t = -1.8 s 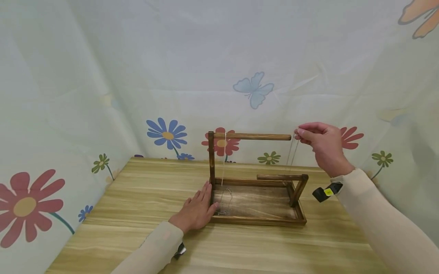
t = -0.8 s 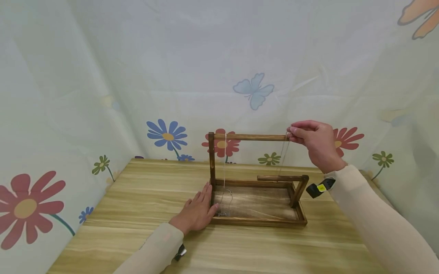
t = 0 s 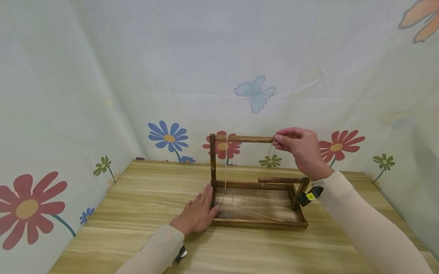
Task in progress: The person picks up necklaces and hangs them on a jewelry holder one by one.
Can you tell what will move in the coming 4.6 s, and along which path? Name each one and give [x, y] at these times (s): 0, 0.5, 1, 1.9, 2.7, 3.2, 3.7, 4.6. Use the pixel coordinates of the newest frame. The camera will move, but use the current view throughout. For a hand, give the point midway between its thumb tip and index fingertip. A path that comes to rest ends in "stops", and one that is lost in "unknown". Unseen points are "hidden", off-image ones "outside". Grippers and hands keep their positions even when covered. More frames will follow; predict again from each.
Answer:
silver chain necklace with small pendant: [270, 158] [262, 159] [254, 161] [242, 164] [243, 163] [240, 159] stops
right hand: [269, 135] [261, 136] [253, 139] [240, 142] [242, 141] [230, 164] [221, 211] [236, 200]

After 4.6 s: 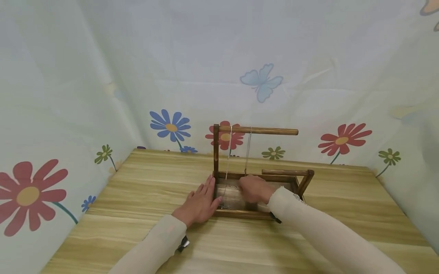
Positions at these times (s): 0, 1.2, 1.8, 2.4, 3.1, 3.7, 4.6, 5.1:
thin silver chain necklace: [225, 202] [227, 204] [230, 202] [235, 191] [239, 184] [245, 175] [253, 171] [260, 166]
right hand: [239, 193] [227, 204] [226, 193] [229, 172] [238, 154] [243, 148] [248, 144] [251, 142]

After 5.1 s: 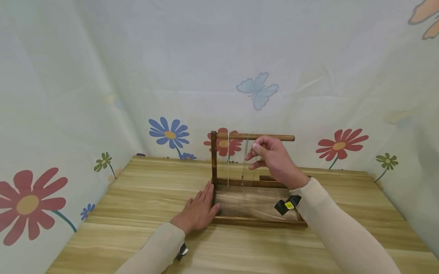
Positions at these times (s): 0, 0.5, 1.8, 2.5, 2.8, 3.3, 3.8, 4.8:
thin silver chain necklace: [254, 172] [260, 171] [270, 162] [285, 160] [295, 164] [287, 155] [291, 157] [285, 151]
right hand: [248, 148] [254, 148] [271, 146] [284, 144] [293, 138] [295, 131] [294, 128] [284, 128]

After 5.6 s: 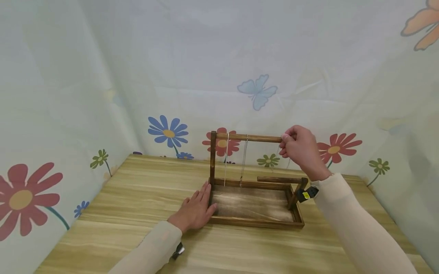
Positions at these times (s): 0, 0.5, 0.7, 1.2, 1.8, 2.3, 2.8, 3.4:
thin silver chain necklace: [287, 164] [264, 159] [257, 159] [259, 160] [257, 158] [258, 161] [254, 162] [254, 162]
right hand: [276, 137] [260, 139] [258, 139] [258, 138] [261, 132] [260, 137] [256, 147] [257, 151]

